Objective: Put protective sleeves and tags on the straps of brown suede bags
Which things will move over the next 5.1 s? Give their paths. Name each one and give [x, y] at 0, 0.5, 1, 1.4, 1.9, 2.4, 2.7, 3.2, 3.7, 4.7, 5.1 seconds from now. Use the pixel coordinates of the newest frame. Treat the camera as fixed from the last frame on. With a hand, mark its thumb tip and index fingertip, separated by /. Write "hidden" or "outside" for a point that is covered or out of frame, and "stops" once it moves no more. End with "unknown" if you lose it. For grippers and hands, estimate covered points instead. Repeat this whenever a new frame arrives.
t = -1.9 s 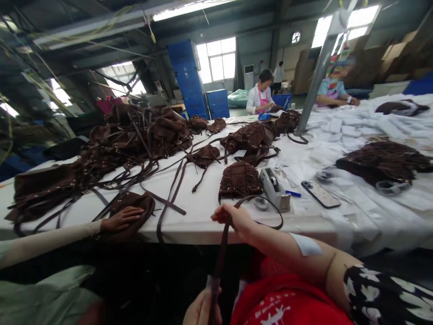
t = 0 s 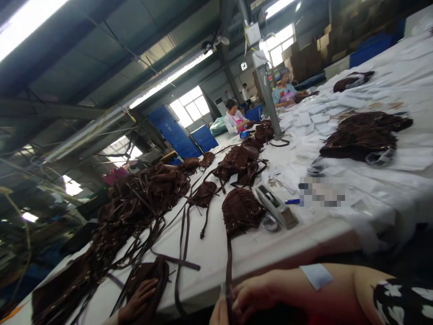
brown suede fringed bag: [242, 210] [240, 210] [240, 211] [241, 210] [240, 209] [241, 209] [238, 211] [236, 213] [237, 214] [233, 218] [233, 216]
clear plastic strap sleeve: [227, 298] [234, 298] [230, 306] outside outside outside outside outside outside outside outside
left hand: [202, 290]/[210, 288] [233, 305]/[246, 312] [232, 314]/outside [169, 288]/[179, 286] outside/[204, 314] unknown
right hand: [230, 320]/[230, 324] [223, 258]/[223, 279] [219, 284]/[221, 310] [223, 277]/[218, 292] [212, 313]/outside outside outside [294, 290]/[293, 297] [258, 279]/[258, 297] [246, 290]/[253, 295] [246, 277]/[250, 281]

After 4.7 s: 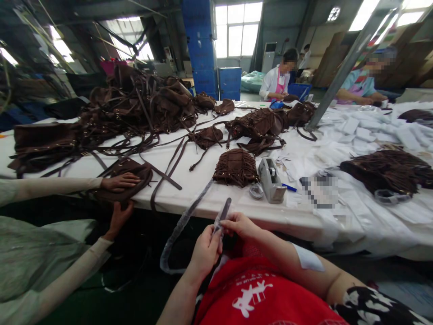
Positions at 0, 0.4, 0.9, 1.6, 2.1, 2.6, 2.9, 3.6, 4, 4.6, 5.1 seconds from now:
clear plastic strap sleeve: [169, 253] [167, 256] [166, 257] [185, 223] [194, 225] [197, 221] [199, 218] [204, 209] [206, 208] [210, 205] [212, 205]
left hand: [221, 230]/[222, 234] [217, 246]/[216, 250] [217, 226]/[220, 218] [222, 199]/[223, 202] [227, 211]/[226, 208] [229, 205]/[227, 200] [229, 205]/[227, 204] [228, 209]/[227, 209] [230, 213]/[228, 202] [230, 214]/[229, 201] [232, 209]/[229, 203]
right hand: [220, 221]/[221, 227] [224, 214]/[224, 218] [223, 194]/[224, 201] [227, 191]/[230, 191] [233, 202]/[229, 200] [233, 203]/[229, 204] [233, 196]/[231, 195] [225, 204]/[229, 202] [231, 202]/[228, 202] [233, 202]/[229, 199] [233, 204]/[238, 205]

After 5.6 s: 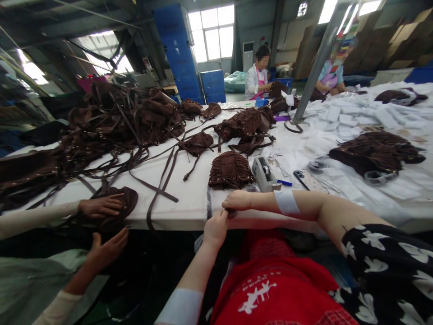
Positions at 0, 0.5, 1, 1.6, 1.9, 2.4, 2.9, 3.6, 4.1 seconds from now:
clear plastic strap sleeve: [209, 218] [211, 217] [202, 230] [202, 228] [201, 227] [205, 218] [218, 211] [228, 203] [233, 206]
left hand: [226, 219]/[227, 213] [232, 213]/[231, 212] [230, 218]/[230, 211] [232, 223]/[231, 213] [233, 215]/[233, 213] [231, 219]/[232, 214] [235, 214]/[233, 211] [239, 212]/[234, 211] [231, 215]/[233, 211]
right hand: [228, 210]/[227, 209] [231, 206]/[237, 204] [230, 207]/[227, 204] [231, 208]/[231, 207] [232, 207]/[234, 199] [231, 207]/[228, 206] [233, 206]/[237, 201] [235, 206]/[236, 202] [232, 203]/[229, 202]

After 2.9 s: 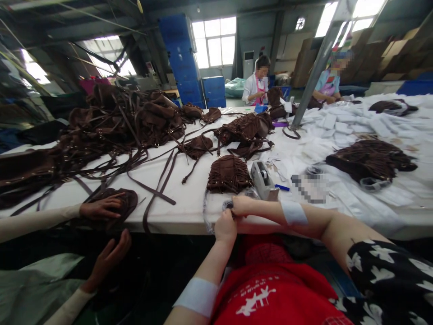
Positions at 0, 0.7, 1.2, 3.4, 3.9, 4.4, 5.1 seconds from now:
clear plastic strap sleeve: [216, 215] [227, 207] [231, 210] hidden [231, 192] [231, 193] [231, 196]
brown cardboard tag strip: hidden hidden hidden hidden [269, 160] [243, 198] [237, 207]
right hand: [232, 210]/[235, 205] [234, 210]/[235, 206] [231, 207]/[228, 206] [265, 159]/[267, 157] [282, 160]/[280, 163] [252, 197]/[255, 200] [239, 210]/[237, 210]

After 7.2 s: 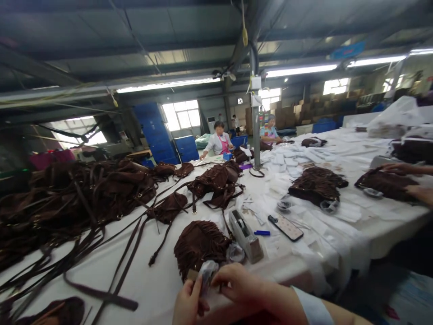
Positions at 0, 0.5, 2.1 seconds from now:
clear plastic strap sleeve: [208, 274] [206, 283] [211, 276]
brown cardboard tag strip: [194, 275] [202, 289] hidden
left hand: [204, 277]/[201, 291] [214, 286]/[213, 281] [212, 282]/[207, 281]
right hand: [219, 294]/[209, 289] [208, 285]/[205, 277] [256, 244]/[258, 250]

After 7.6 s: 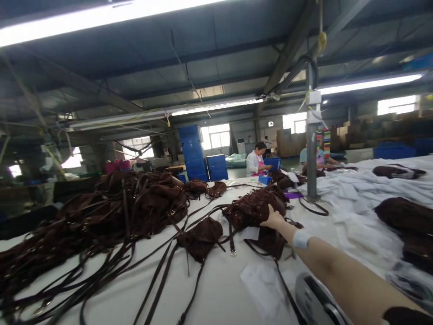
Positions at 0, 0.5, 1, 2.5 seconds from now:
brown suede fringed bag: [252, 209] [253, 197] outside outside
right hand: [263, 224]/[271, 209] [255, 184]/[252, 182] outside unknown

